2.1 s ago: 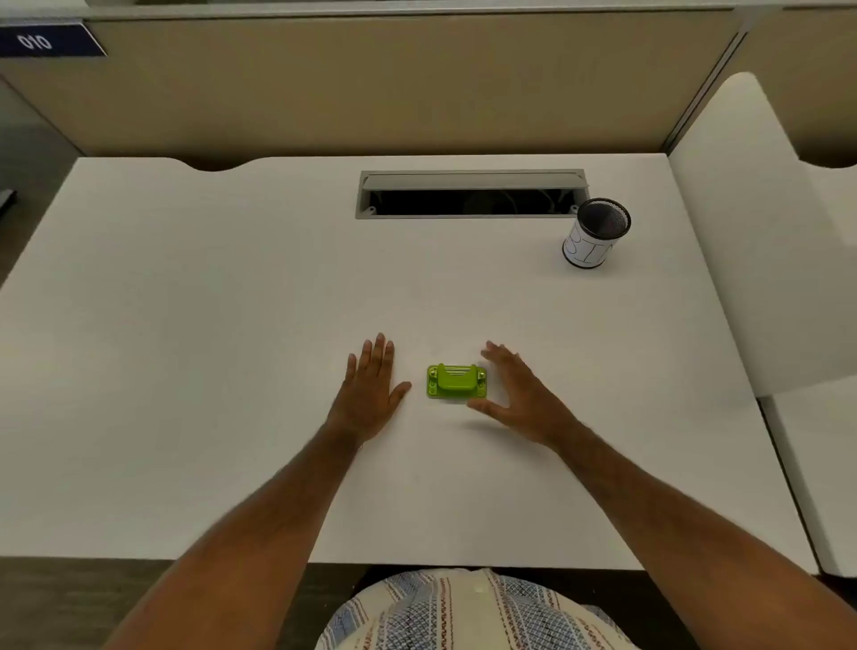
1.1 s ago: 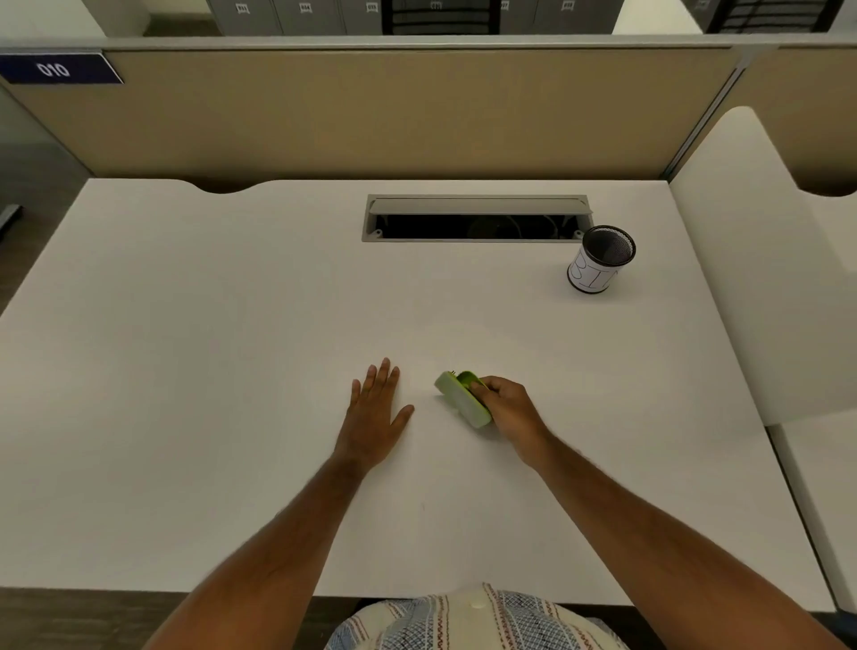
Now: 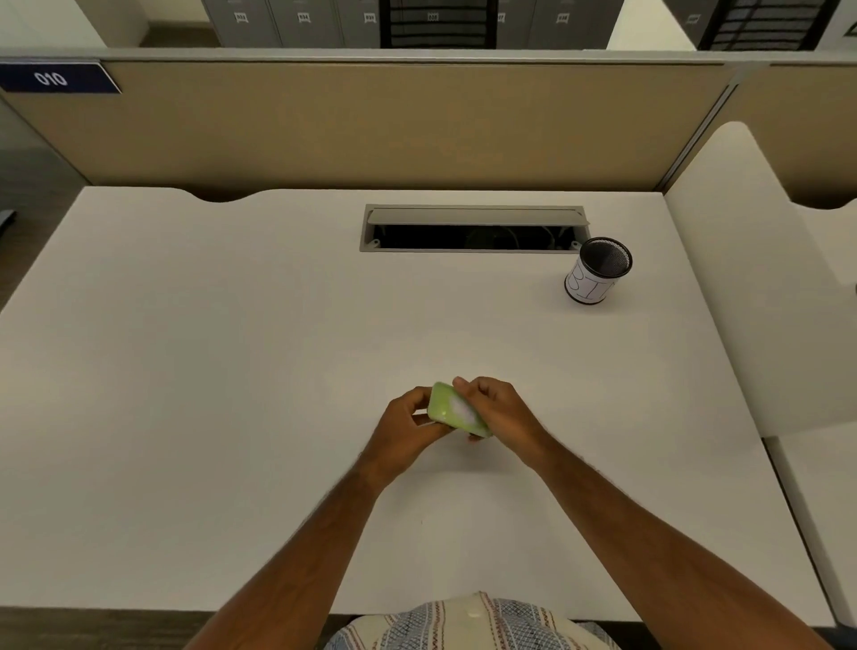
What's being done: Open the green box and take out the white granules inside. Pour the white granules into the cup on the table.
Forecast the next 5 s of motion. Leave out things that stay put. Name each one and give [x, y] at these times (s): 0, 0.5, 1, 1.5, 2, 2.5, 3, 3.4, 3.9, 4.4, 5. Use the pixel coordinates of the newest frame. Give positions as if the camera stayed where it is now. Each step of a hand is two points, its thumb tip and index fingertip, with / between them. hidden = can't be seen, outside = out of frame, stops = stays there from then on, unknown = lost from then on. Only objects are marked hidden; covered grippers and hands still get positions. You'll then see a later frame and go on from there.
green box (hole punch): [458, 410] [448, 390] [443, 388] [442, 388] [453, 389] [450, 390] [446, 391] [450, 392] [461, 394] [477, 391] [507, 408]
transparent plastic lid: [458, 410] [450, 389] [443, 387] [442, 387] [480, 346] [513, 410] [504, 424] [502, 434] stops
white granules: [462, 410] hidden hidden hidden [457, 388] [452, 388] [449, 390] [453, 390] [481, 404] stops
left hand: [457, 419]/[450, 396] [452, 411]/[448, 399] [454, 401]/[452, 399] [444, 406]/[442, 395] [450, 403]/[443, 385] [445, 405]/[438, 387] [442, 405]/[434, 387] [445, 404]/[436, 384] [451, 408]/[448, 382] [473, 400]/[475, 372] [482, 410]/[499, 390]
right hand: [456, 378]/[459, 402] [419, 401]/[434, 368] [425, 390]/[431, 372] [411, 403]/[422, 368] [464, 349]/[469, 334] [508, 377]/[495, 383] [511, 404]/[517, 392] [515, 377]/[492, 383] [490, 374]/[460, 376] [481, 374]/[460, 375] [476, 384]/[462, 379]

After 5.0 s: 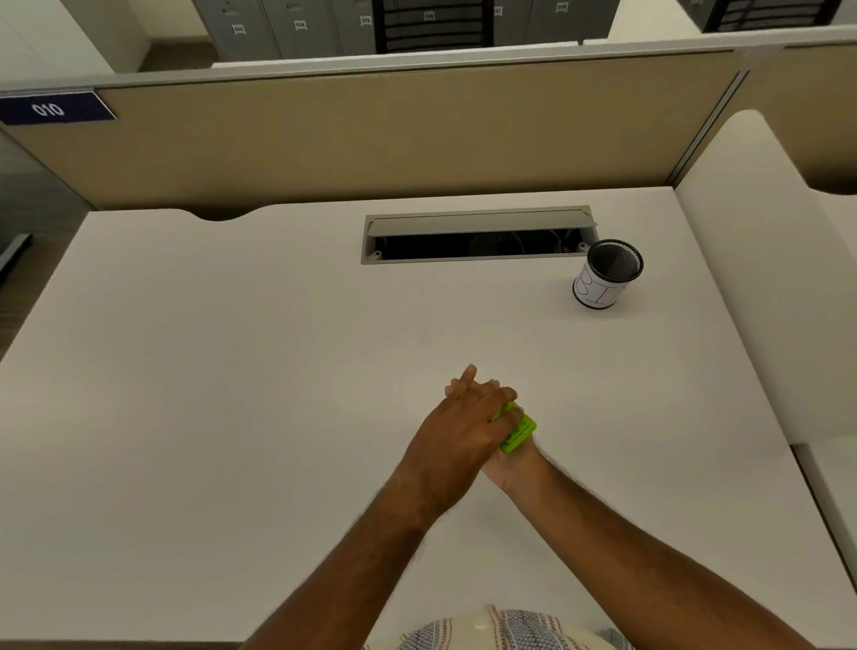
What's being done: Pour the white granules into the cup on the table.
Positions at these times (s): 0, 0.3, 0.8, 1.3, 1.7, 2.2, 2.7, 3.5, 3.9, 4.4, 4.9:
green box (hole punch): [516, 428] [497, 409] [467, 382] [463, 359] [467, 346] [478, 341] [484, 330] [480, 337] [483, 336] [479, 340] [465, 370]
white granules: [493, 422] [493, 419] [494, 414] [522, 388] [571, 328] [637, 245] [641, 234] [610, 269] [610, 269] [610, 269] hidden

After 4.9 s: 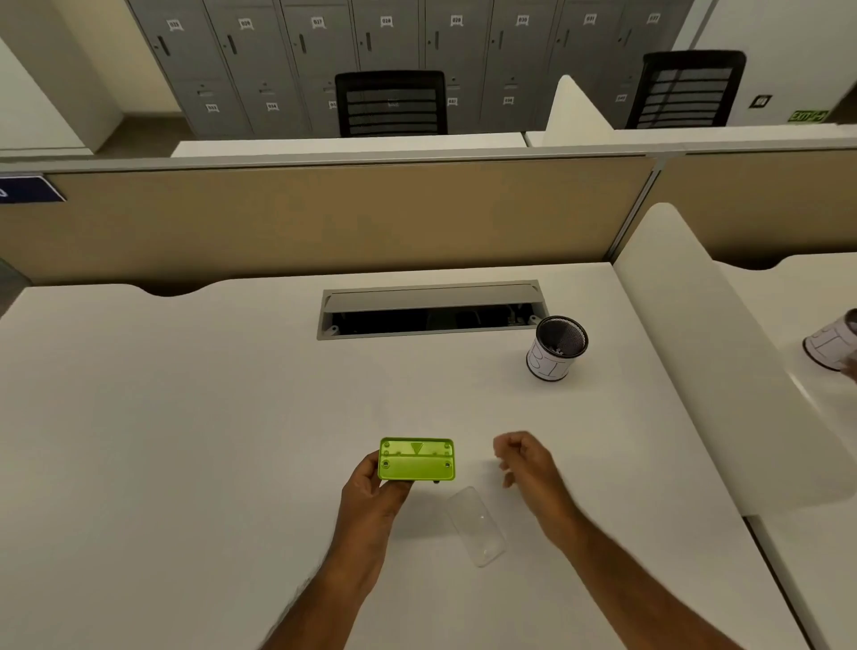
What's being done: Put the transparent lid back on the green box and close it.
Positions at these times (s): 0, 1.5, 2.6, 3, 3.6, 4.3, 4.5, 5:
green box (hole punch): [416, 460] [408, 542] [392, 548] [410, 551] [424, 564] [414, 526] [419, 528] [424, 536]
transparent plastic lid: [474, 527] [401, 519] [390, 545] [407, 543] [425, 548] hidden hidden hidden
left hand: [417, 472]/[411, 448] [403, 547]/[396, 524] [402, 563]/[399, 541] [418, 565]/[393, 524] [418, 572]/[412, 531] [402, 524]/[388, 500] [414, 534]/[396, 506] [423, 541]/[407, 526]
right hand: [499, 449]/[496, 450] [440, 533]/[409, 504] [432, 563]/[402, 529] [441, 556]/[415, 526] [441, 551]/[419, 548] [428, 547]/[438, 516] [430, 543]/[446, 514] [435, 555]/[451, 528]

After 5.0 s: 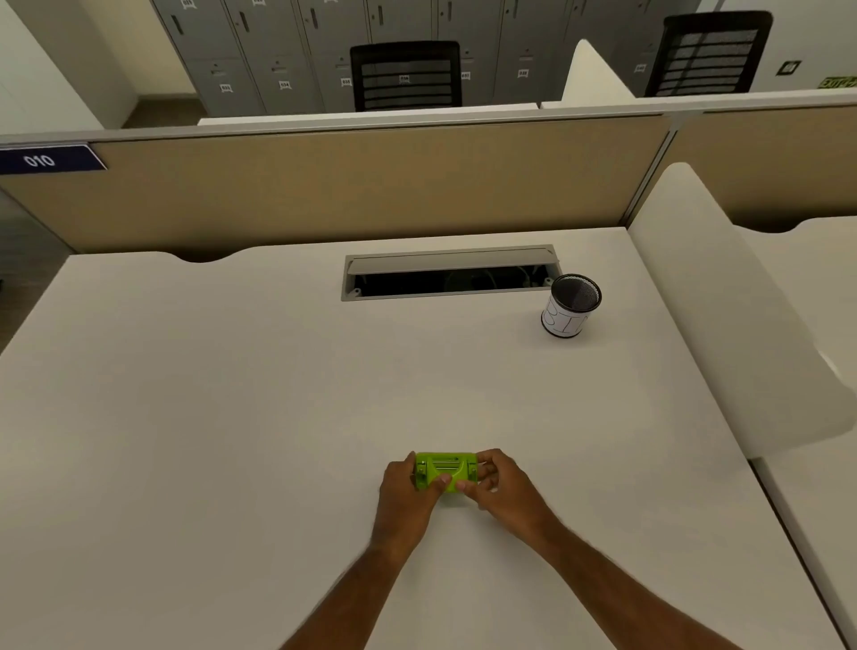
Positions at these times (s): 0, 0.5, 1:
left hand: [446, 474]/[430, 463] [443, 465]/[417, 454] [431, 461]/[417, 459]
right hand: [457, 485]/[471, 464] [459, 475]/[473, 453] [464, 467]/[474, 453]

